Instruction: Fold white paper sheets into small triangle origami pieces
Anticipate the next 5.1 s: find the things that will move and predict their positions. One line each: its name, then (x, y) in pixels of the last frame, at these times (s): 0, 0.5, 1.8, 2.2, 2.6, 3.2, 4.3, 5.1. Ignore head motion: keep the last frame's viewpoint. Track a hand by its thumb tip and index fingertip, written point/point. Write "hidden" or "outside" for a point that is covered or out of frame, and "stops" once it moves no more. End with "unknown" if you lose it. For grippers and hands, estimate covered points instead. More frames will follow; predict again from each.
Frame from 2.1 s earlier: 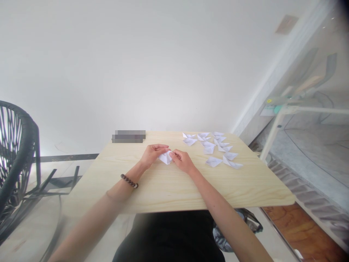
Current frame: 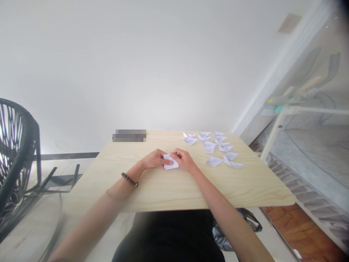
folded white origami paper: (171, 162) (171, 156) (167, 157) (169, 157) (170, 157) (170, 154) stops
left hand: (172, 163)/(171, 165) (172, 161)/(173, 160) (168, 149)/(169, 153) (169, 156)/(170, 152) (170, 159)/(170, 153) (170, 157)/(168, 154) (170, 157)/(166, 154) (168, 156)/(170, 154)
right hand: (172, 155)/(173, 159) (175, 151)/(174, 155) (172, 154)/(172, 159) (175, 154)/(176, 157) (175, 154)/(174, 153) (175, 154)/(173, 150) (178, 153)/(176, 155) (178, 156)/(174, 152)

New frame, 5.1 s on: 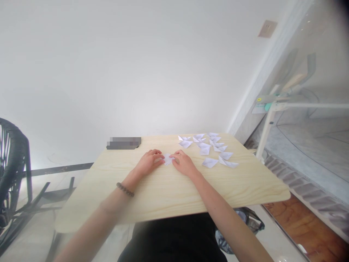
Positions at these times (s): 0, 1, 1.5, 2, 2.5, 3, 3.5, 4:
left hand: (164, 161)/(166, 159) (165, 159)/(166, 158) (166, 162)/(168, 161) (165, 158)/(168, 155) (165, 157)/(166, 156) (165, 155)/(165, 154) (165, 154)/(163, 151) (166, 158)/(168, 157)

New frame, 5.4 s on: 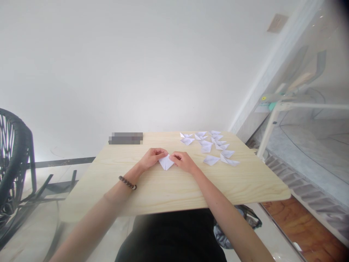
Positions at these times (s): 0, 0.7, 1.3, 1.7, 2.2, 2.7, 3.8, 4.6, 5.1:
folded white origami paper: (166, 162) (168, 155) (167, 156) (166, 152) stops

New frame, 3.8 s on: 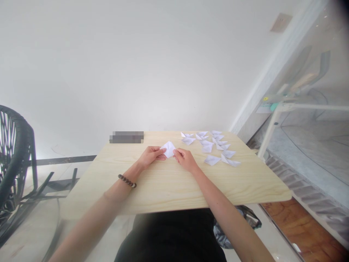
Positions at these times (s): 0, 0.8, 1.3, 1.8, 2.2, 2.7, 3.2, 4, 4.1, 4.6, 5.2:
left hand: (166, 150)/(169, 152) (168, 155)/(169, 153) (169, 158)/(168, 159) (167, 151)/(169, 157) (167, 151)/(168, 154) (168, 157)/(168, 157) (166, 149)/(168, 153) (165, 155)/(166, 154) stops

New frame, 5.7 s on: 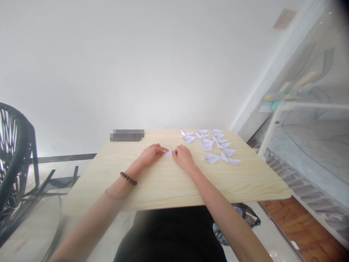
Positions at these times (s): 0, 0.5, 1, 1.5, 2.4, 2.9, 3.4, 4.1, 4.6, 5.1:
right hand: (174, 151)/(175, 153) (174, 152)/(174, 152) (173, 154)/(170, 152) (172, 152)/(168, 151) (171, 152)/(169, 151) (170, 153)/(169, 151) (172, 152)/(169, 151) (172, 151)/(170, 151) (173, 151)/(171, 150) (173, 151)/(172, 148)

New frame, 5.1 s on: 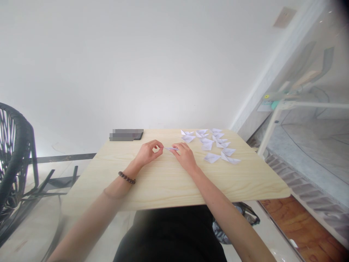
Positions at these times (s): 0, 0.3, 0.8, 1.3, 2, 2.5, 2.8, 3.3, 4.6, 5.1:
left hand: (161, 150)/(163, 149) (164, 152)/(167, 151) (165, 152)/(167, 151) (164, 152)/(167, 150) (165, 152)/(167, 151) stops
right hand: (173, 150)/(172, 148) (171, 152)/(170, 152) (172, 152)/(169, 152) (171, 152)/(170, 151) (171, 152)/(170, 152) (171, 152)/(170, 152) stops

